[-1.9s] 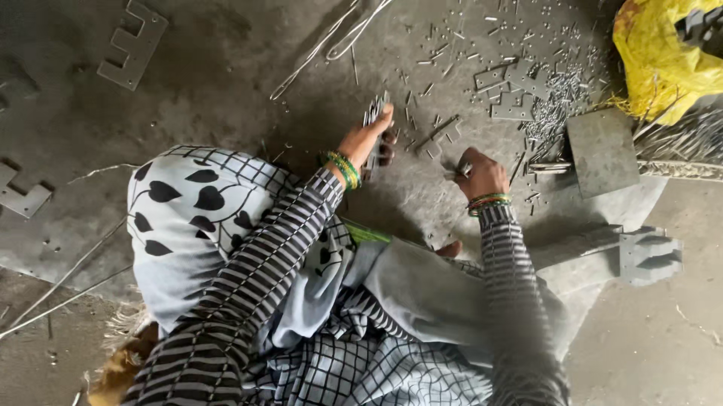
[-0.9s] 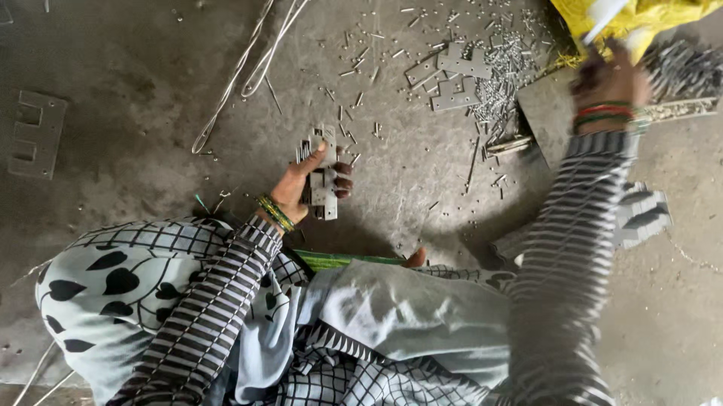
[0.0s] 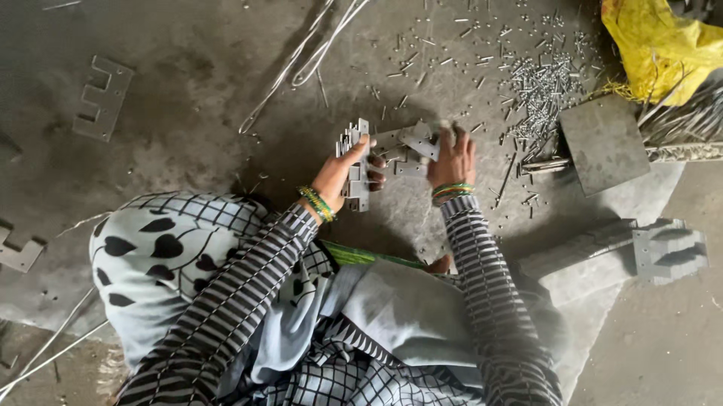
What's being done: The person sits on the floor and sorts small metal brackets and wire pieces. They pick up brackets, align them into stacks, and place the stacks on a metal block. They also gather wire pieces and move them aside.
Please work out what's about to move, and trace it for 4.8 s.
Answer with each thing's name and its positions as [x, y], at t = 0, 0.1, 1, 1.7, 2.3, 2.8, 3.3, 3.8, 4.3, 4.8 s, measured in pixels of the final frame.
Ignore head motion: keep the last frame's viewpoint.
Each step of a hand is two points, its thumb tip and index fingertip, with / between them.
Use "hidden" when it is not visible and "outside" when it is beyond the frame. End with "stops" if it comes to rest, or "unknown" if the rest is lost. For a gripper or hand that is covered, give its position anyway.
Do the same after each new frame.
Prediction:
small stack of E-shaped metal plates: [356, 165] [354, 164] [350, 157] [335, 158] [293, 141] [285, 136] [311, 147] [326, 148] [365, 152] [371, 168]
few loose E-shaped metal plates: [407, 147] [408, 144] [435, 158] [415, 176] [467, 107] [342, 86] [412, 223] [525, 122] [374, 169] hidden
left hand: [360, 141]/[375, 145] [359, 141]/[371, 147] [361, 138]/[365, 143] [332, 125]/[347, 134] [270, 114]/[288, 114] [265, 114]/[284, 116] [293, 119]/[308, 124] [328, 119]/[338, 133] [358, 145]/[367, 143] [348, 180]/[348, 148]
right hand: [432, 161]/[443, 127] [439, 163]/[453, 133] [441, 160]/[445, 151] [428, 195]/[448, 184] [479, 117]/[494, 114] [373, 103]/[387, 99] [436, 218]/[435, 203] [526, 115]/[549, 115] [368, 187]/[381, 166] [379, 191]/[414, 159]

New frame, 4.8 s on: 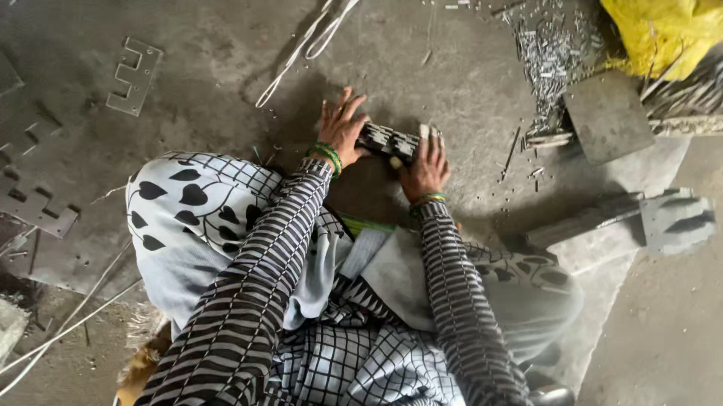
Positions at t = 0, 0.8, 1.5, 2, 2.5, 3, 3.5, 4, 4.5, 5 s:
small stack of E-shaped metal plates: [389, 141] [476, 168] [640, 228] hidden hidden hidden hidden hidden hidden hidden
large stack of E-shaped metal plates: [678, 222] [678, 222] [678, 222] [658, 228] [632, 224] [655, 235] [672, 211] stops
long twisted wire rod: [291, 59] [291, 59] [291, 59] [291, 59] [291, 59] [291, 59] [291, 59] outside outside outside
left hand: [367, 154]/[366, 122] [364, 158]/[362, 130] [557, 173]/[570, 164] [620, 201]/[630, 194] [619, 203]/[627, 194] [619, 201]/[623, 192] [600, 197]/[616, 167] [291, 81]/[267, 54] [337, 78]/[331, 77] [350, 62]/[339, 45]
right hand: [397, 164]/[430, 131] [487, 184]/[498, 170] [626, 253]/[663, 239] [619, 242]/[680, 257] [624, 244]/[647, 243] [657, 284]/[649, 277] [645, 269]/[656, 274] [545, 232]/[571, 207] [411, 173]/[417, 149] [445, 100]/[451, 87]

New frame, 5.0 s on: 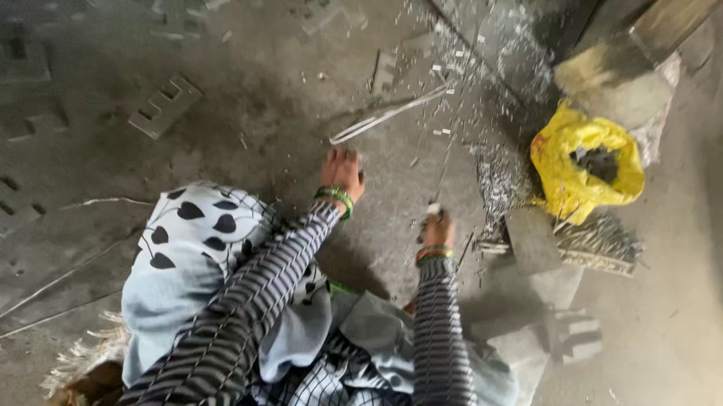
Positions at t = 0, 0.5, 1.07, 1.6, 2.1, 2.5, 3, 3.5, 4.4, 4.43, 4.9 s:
long twisted wire rod: [450, 135] [442, 194] [393, 179] [328, 159] [290, 139] [416, 200] [322, 157] [311, 127] [446, 143] [452, 132] [511, 0]
hairpin-shaped wire loop: [390, 113] [407, 104] [403, 152] stops
left hand: [362, 175]/[356, 161] [353, 147]/[354, 141] [358, 187]/[357, 179] [367, 207]/[363, 190] [368, 206]/[363, 191] [371, 207]/[368, 190] [371, 212]/[368, 197] [370, 204]/[366, 195] [331, 175]/[328, 153] [332, 176]/[329, 154] [335, 188]/[335, 156]
right hand: [431, 217]/[435, 207] [444, 328]/[454, 299] [365, 286]/[368, 253] [361, 283]/[366, 252] [357, 273]/[362, 251] [437, 375]/[441, 345] [351, 254]/[349, 225] [360, 269]/[367, 247] [423, 285]/[429, 268] [424, 279]/[430, 263] [489, 55]/[482, 57]

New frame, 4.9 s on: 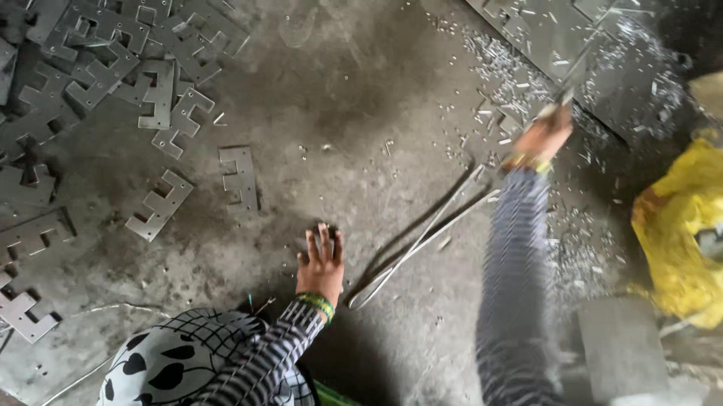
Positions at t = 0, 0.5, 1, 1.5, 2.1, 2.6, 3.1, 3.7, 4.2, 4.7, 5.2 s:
long twisted wire rod: [587, 51] [562, 108] [537, 165] [708, 20] [618, 144] [654, 110] [623, 126] [606, 151] outside outside outside
heap of E-shaped metal plates: hidden hidden [614, 5] [539, 89] [529, 121] [526, 116] [530, 114] [519, 122] [517, 93] [519, 106] [536, 113]
left hand: [333, 271]/[336, 234] [332, 271]/[335, 230] [326, 257]/[326, 230] [322, 269]/[325, 227] [321, 275]/[322, 233] [325, 248]/[326, 221] [325, 257]/[328, 223] [325, 245]/[327, 221] [331, 288]/[333, 244] [327, 295]/[332, 245] [321, 261]/[324, 230]
right hand: [555, 106]/[547, 106] [614, 29]/[627, 25] [490, 276]/[498, 262] [582, 158]/[601, 142] [533, 272]/[540, 278] [535, 264]/[552, 239] [542, 231]/[551, 220] [484, 311]/[490, 293] outside outside [476, 256]/[488, 240]

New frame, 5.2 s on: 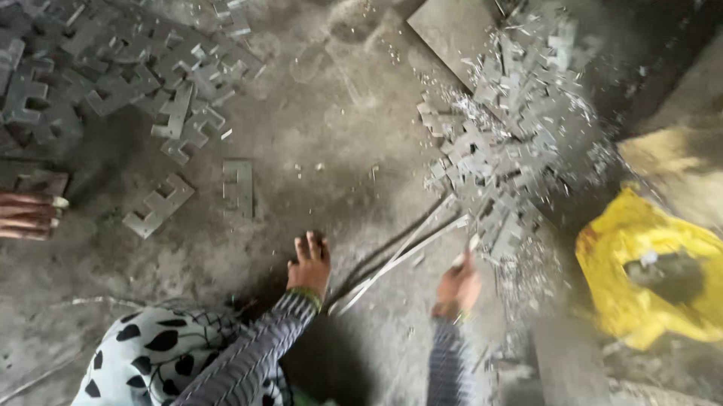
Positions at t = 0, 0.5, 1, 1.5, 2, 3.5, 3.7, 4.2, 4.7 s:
long twisted wire rod: [595, 56] [607, 110] [504, 214] [635, 56] [629, 60] [605, 90] [587, 182] [481, 305] [528, 155]
heap of E-shaped metal plates: [503, 141] [504, 146] [492, 150] [501, 133] [503, 155] [507, 124] [517, 163] [476, 135] [481, 171]
left hand: [318, 268]/[322, 239] [325, 261]/[328, 238] [325, 266]/[329, 241] [333, 283]/[338, 237] [322, 287]/[333, 239] [321, 270]/[327, 233] [332, 252]/[326, 230] [372, 292]/[364, 262] [352, 281]/[352, 275]
right hand: [458, 264]/[468, 250] [533, 242]/[526, 237] [428, 351]/[444, 333] [621, 90]/[621, 87] [605, 76]/[619, 67] [533, 222]/[537, 208] [544, 283]/[543, 279] outside [493, 306]/[502, 274]

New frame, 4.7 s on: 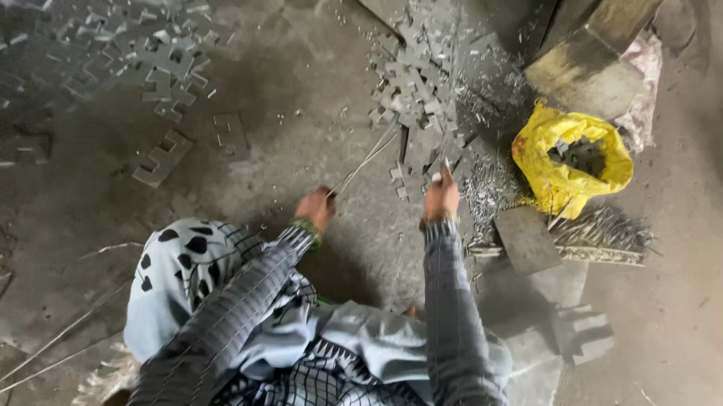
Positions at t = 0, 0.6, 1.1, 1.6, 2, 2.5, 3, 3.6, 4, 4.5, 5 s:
long twisted wire rod: [452, 79] [451, 239] [351, 114] [323, 127] stops
hairpin-shaped wire loop: [367, 160] [322, 126] [350, 100] [362, 167] [407, 99] [426, 104] [469, 82] [445, 106] [448, 76] [415, 192] [476, 166]
heap of E-shaped metal plates: [420, 85] [406, 115] [406, 115] [406, 115] [411, 108] [416, 107] [402, 174] [400, 161] [395, 162] [393, 167] [403, 180]
left hand: [330, 195]/[328, 193] [311, 167]/[316, 169] [317, 157]/[318, 155] [350, 183]/[344, 191] [325, 196]/[320, 179] [326, 199]/[322, 187] [325, 204]/[320, 186] [326, 205]/[323, 187] [324, 203]/[320, 185] [327, 202]/[321, 185] [351, 254]/[365, 235]
right hand: [444, 185]/[447, 162] [449, 372]/[458, 342] [330, 204]/[338, 191] [372, 179]/[363, 173] [401, 136]/[404, 123] [429, 156]/[429, 145] [457, 118]/[462, 118] [437, 149]/[444, 132] [441, 124]/[444, 111] [410, 253]/[415, 237] [458, 204]/[464, 193]

